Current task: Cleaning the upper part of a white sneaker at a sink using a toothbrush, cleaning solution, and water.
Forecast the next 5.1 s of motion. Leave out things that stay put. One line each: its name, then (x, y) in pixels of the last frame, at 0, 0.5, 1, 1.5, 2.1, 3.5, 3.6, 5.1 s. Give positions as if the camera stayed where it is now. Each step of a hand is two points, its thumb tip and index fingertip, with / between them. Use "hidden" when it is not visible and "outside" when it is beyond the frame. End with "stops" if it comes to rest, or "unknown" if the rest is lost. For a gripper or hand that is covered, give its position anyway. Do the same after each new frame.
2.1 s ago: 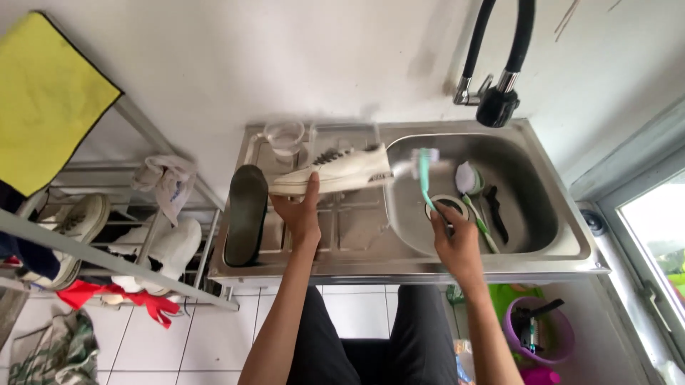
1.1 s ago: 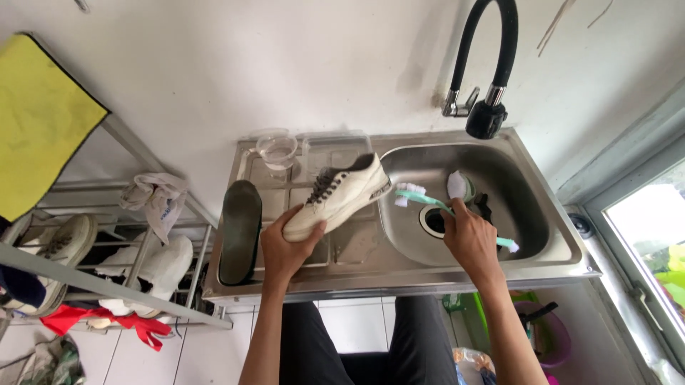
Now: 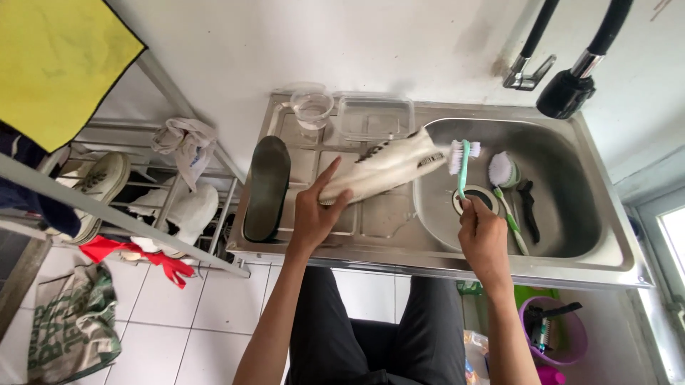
white sneaker with dark laces: (383, 169) (395, 190) (411, 190) (411, 188) (409, 185) (408, 215) stops
teal long-handled brush: (462, 187) (483, 197) (491, 225) (467, 237) (462, 230) (451, 160) (440, 159) (377, 169)
left hand: (353, 193)/(340, 156) (363, 216)/(357, 167) (349, 208)/(375, 189) (353, 211)/(372, 182) (349, 208)/(371, 186) (375, 236)/(381, 193) (373, 236)/(380, 193) (388, 233)/(379, 185)
right hand: (470, 204)/(459, 206) (483, 205)/(487, 206) (490, 218)/(487, 228) (457, 236)/(455, 233) (457, 223)/(448, 219) (450, 170)/(440, 158) (433, 165)/(426, 158) (387, 165)/(373, 152)

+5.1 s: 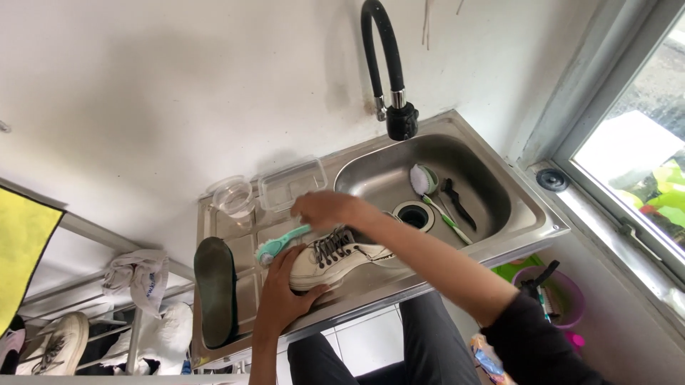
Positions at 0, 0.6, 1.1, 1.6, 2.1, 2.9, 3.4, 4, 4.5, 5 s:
white sneaker with dark laces: (336, 259) (363, 234) (384, 175) (384, 172) (374, 167) (380, 178) (368, 176) (390, 167) (388, 175) (381, 178)
left hand: (327, 285)/(304, 246) (352, 261)/(320, 215) (349, 153)/(348, 155) (337, 160)/(349, 156) (328, 162)/(342, 158) (322, 158)/(344, 156) (310, 164)/(329, 151) (343, 175)/(363, 159) (332, 188)/(352, 171) (325, 188)/(345, 172)
right hand: (306, 224)/(293, 218) (410, 200)/(412, 207) (438, 159)/(423, 174) (395, 83)/(396, 64) (416, 118)/(416, 103) (430, 163)/(429, 173) (432, 162)/(421, 162) (431, 145)/(433, 129) (453, 156)/(436, 145) (447, 163)/(426, 151)

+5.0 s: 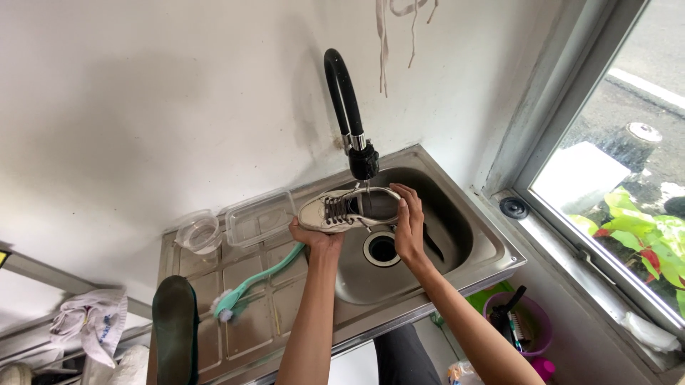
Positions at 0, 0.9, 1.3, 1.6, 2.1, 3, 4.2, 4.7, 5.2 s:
white sneaker with dark laces: (349, 210) (340, 217) (363, 211) (366, 215) (340, 212) (334, 214) (363, 212) (369, 215) (373, 211)
left hand: (294, 218)/(316, 202) (342, 186)/(284, 184) (352, 193)/(304, 200) (332, 200)/(347, 206) (321, 198)/(315, 214) (307, 190)/(307, 207) (312, 220)/(338, 207) (333, 220)/(347, 218) (327, 213)/(354, 208)
right hand: (409, 197)/(390, 185) (371, 213)/(359, 244) (401, 194)/(417, 207) (405, 216)/(403, 194) (396, 203)/(385, 190) (390, 204)/(386, 210) (410, 196)/(405, 184) (408, 198)/(408, 190) (396, 218)/(393, 189)

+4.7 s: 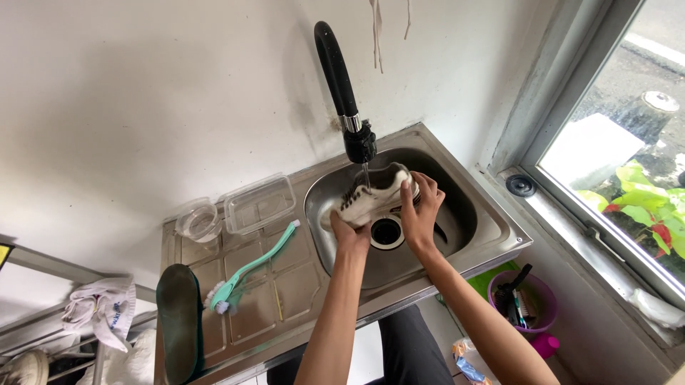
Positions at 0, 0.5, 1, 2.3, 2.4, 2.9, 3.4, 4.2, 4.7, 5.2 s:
white sneaker with dark laces: (369, 200) (372, 196) (387, 194) (353, 197) (353, 201) (345, 194) (351, 206) (331, 229) (348, 232) (362, 225)
left hand: (333, 206)/(348, 203) (326, 199)/(354, 193) (368, 188)/(379, 190) (354, 192)/(348, 186) (357, 192)/(352, 189) (340, 185)/(328, 184) (357, 204)/(352, 205) (314, 229)/(310, 222) (339, 230)/(342, 223) (349, 220)/(351, 212)
right hand: (409, 182)/(408, 174) (396, 204)/(392, 174) (402, 200)/(398, 177) (393, 199)/(385, 177) (391, 175)/(386, 160) (387, 219)/(379, 176) (386, 214)/(383, 192) (367, 256)/(373, 201) (373, 172)/(373, 160) (361, 120)/(362, 127)

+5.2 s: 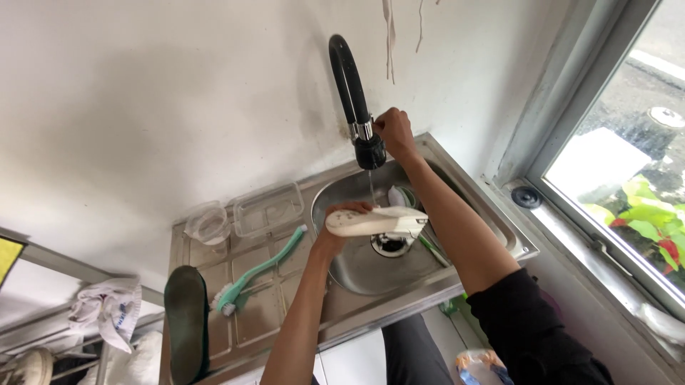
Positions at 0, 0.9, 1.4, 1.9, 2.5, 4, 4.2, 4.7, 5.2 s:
white sneaker with dark laces: (377, 224) (355, 226) (357, 219) (335, 233) (274, 300) (269, 298) stops
teal long-handled brush: (263, 266) (263, 266) (263, 266) (263, 266) (267, 261) (380, 220) (385, 220) (384, 226) (383, 229)
left hand: (365, 219)/(366, 211) (338, 233)/(316, 200) (341, 228)/(325, 204) (320, 266)/(286, 219) (230, 317)/(218, 316) (370, 205)/(385, 203) (376, 196)/(389, 197) (364, 172)/(386, 182) (391, 187)/(401, 200)
right hand: (374, 124)/(375, 131) (385, 234)/(377, 208) (380, 224)/(381, 203) (367, 248)/(360, 206) (280, 249)/(286, 243) (379, 156)/(386, 121) (370, 133)/(367, 120) (375, 146)/(372, 131) (376, 139)/(371, 137)

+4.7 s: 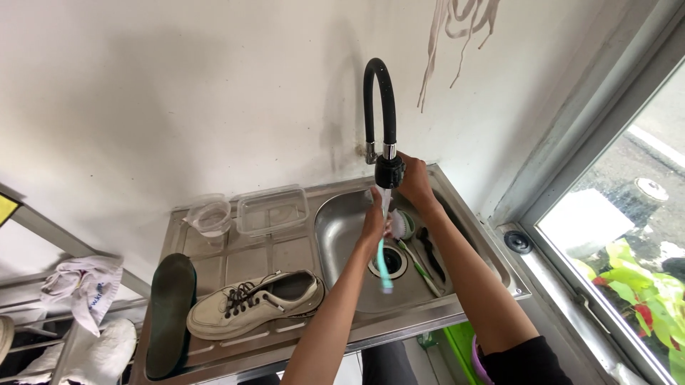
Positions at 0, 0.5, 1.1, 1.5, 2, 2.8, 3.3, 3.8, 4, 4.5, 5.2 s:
teal long-handled brush: (381, 248) (381, 250) (381, 248) (374, 252) (379, 248) (413, 239) (408, 243) (412, 246) (415, 247) (411, 247) (413, 258)
left hand: (374, 192)/(391, 205) (399, 211)/(406, 225) (391, 215)/(405, 213) (383, 207)/(396, 203) (393, 198)/(403, 205) (389, 224)/(386, 220) (377, 224)/(379, 226) (371, 216)/(378, 221) (380, 215)/(377, 219) (383, 213)/(376, 217) (383, 210)/(387, 211)
right hand: (388, 169)/(387, 154) (391, 162)/(387, 159) (378, 184)/(378, 158) (380, 183)/(382, 159) (379, 181)/(384, 153) (420, 242)/(424, 243) (418, 247)/(422, 246) (419, 253)/(424, 248) (420, 249)/(426, 246) (423, 245)/(422, 256) (413, 252)/(409, 268)

